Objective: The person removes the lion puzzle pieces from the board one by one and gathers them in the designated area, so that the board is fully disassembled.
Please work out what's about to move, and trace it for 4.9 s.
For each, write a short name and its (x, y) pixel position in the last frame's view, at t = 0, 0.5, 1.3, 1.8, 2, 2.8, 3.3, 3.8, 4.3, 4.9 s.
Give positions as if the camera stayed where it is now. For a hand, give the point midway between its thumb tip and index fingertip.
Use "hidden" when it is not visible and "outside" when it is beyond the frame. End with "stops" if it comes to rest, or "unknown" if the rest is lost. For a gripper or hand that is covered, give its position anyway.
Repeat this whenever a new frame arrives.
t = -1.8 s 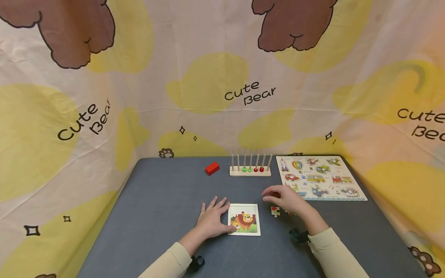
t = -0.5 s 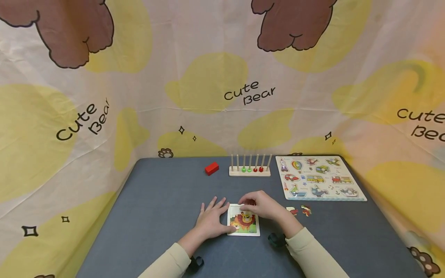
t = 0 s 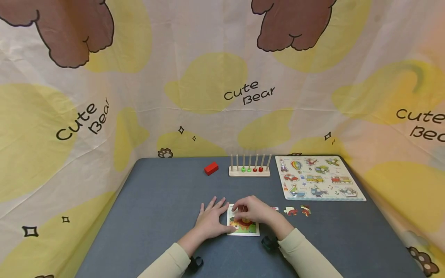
green and orange jigsaw piece: (233, 219) (233, 219) (233, 218) (234, 217) (234, 217) (239, 215) (243, 214) (248, 214) (255, 213) (263, 213)
right hand: (231, 216) (230, 219) (230, 218) (231, 217) (230, 217) (235, 211) (238, 210) (243, 209) (250, 209) (258, 209)

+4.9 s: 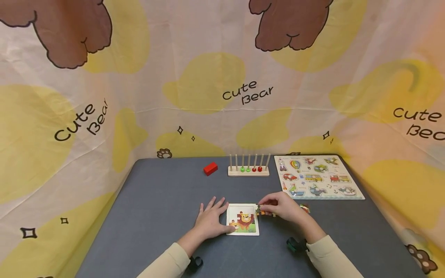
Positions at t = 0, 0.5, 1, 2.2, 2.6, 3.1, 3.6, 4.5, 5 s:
green and orange jigsaw piece: (262, 212) (268, 213) (275, 216) (278, 224) stops
right hand: (257, 208) (264, 210) (273, 213) (276, 221) (276, 225) (275, 212) (263, 206) (246, 208) (240, 214)

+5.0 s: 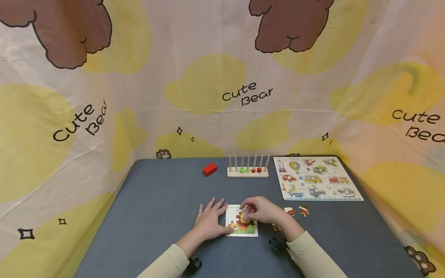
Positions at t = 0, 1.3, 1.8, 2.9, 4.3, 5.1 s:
red lion mane jigsaw piece: (241, 219) (241, 218) (240, 217) (245, 212) (268, 213) (280, 214)
right hand: (240, 215) (237, 216) (234, 218) (238, 212) (263, 210) (277, 211)

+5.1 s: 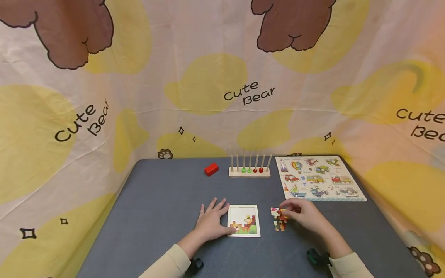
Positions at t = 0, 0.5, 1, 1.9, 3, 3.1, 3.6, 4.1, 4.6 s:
red lion mane jigsaw piece: (282, 215) (290, 219) (296, 223) stops
right hand: (279, 211) (286, 216) (292, 222) (292, 220) (269, 208) (267, 208) (257, 208) (250, 211) (247, 216)

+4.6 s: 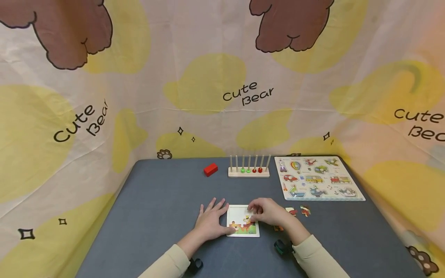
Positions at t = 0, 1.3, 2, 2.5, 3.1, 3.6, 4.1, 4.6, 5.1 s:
lion face jigsaw piece: (250, 219) (249, 219) (250, 219) (250, 219) (249, 212) (258, 207) (266, 207) (276, 209) (291, 211)
right hand: (246, 216) (248, 219) (248, 220) (248, 217) (247, 209) (255, 204) (264, 204) (275, 204) (291, 207)

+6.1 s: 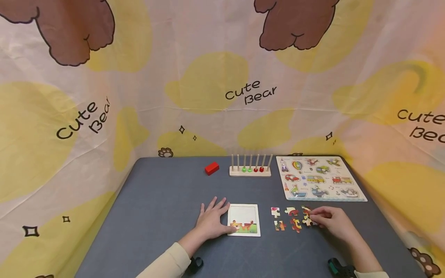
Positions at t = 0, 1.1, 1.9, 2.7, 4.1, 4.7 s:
right hand: (307, 217) (312, 219) (287, 211) (262, 211) (233, 220) (232, 227)

